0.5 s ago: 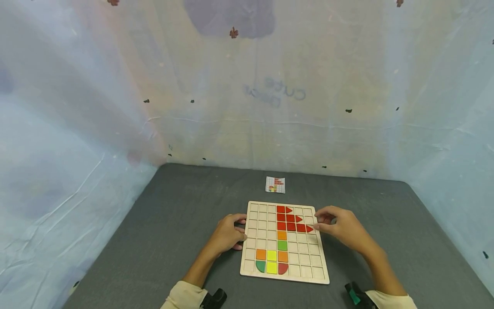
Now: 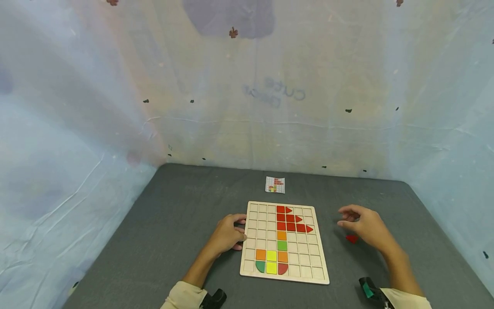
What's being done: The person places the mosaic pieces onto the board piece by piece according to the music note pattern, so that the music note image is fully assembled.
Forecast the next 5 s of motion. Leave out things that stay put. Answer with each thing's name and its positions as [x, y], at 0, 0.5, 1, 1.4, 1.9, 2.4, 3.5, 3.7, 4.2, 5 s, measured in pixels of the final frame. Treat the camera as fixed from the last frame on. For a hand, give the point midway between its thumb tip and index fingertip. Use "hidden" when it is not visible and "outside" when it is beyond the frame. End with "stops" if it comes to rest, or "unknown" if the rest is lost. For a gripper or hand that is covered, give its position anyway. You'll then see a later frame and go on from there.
red quarter-circle mosaic piece: [358, 231] [358, 231] [358, 231] [358, 230] [358, 229] [350, 224] [314, 227] [307, 229] [292, 235] [274, 243]
right hand: [335, 220] [350, 223] [354, 228] [354, 229] [354, 232] [346, 227] [309, 229] [304, 232] [287, 238] [268, 245]

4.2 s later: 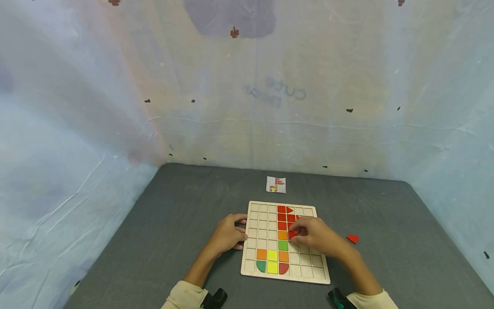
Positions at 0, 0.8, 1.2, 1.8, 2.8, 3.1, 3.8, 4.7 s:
red quarter-circle mosaic piece: [293, 235] [275, 242] stops
right hand: [288, 238] [269, 245] [268, 247] [274, 244] [314, 234] [326, 235] [345, 239] [350, 241]

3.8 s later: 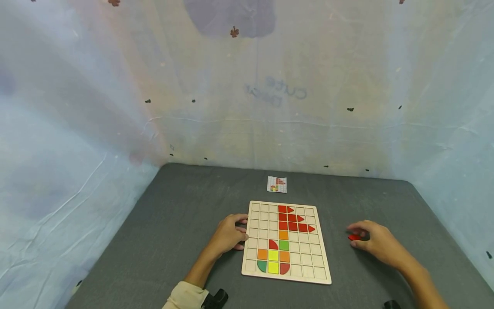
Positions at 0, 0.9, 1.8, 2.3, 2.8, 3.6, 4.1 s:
red quarter-circle mosaic piece: [354, 239] [354, 238] [322, 233] [303, 235] [284, 238] [265, 243] [263, 244]
right hand: [346, 239] [351, 241] [320, 236] [300, 237] [281, 240] [262, 245] [261, 245]

